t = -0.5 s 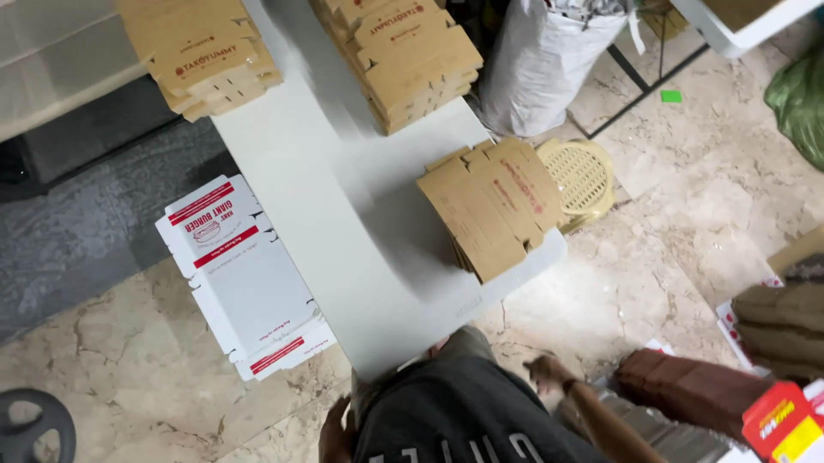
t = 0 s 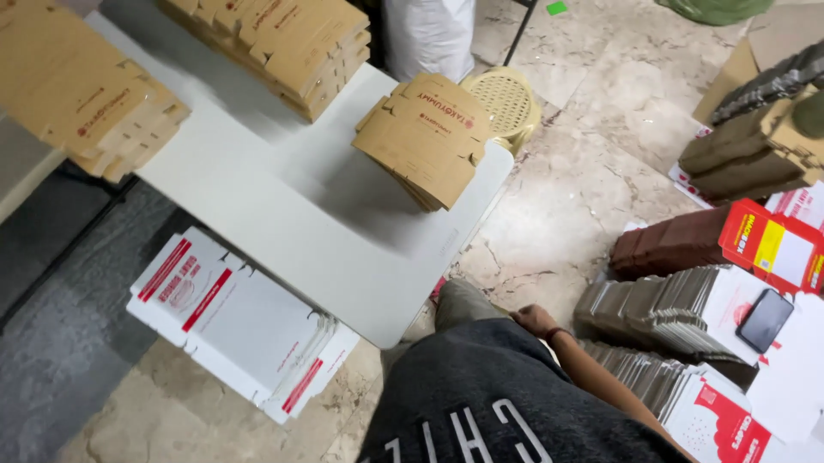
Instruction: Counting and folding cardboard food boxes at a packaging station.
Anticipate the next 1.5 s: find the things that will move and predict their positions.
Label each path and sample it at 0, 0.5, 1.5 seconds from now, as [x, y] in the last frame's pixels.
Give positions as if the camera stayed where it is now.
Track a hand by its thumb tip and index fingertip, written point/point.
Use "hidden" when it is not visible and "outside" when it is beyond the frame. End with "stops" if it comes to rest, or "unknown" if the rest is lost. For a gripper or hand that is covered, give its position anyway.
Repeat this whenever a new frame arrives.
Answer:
stack of flat brown cardboard boxes: [422, 139] [422, 139] [439, 142]
right hand: [507, 312]/[516, 327] [535, 274]/[536, 277] [469, 114]/[470, 94]

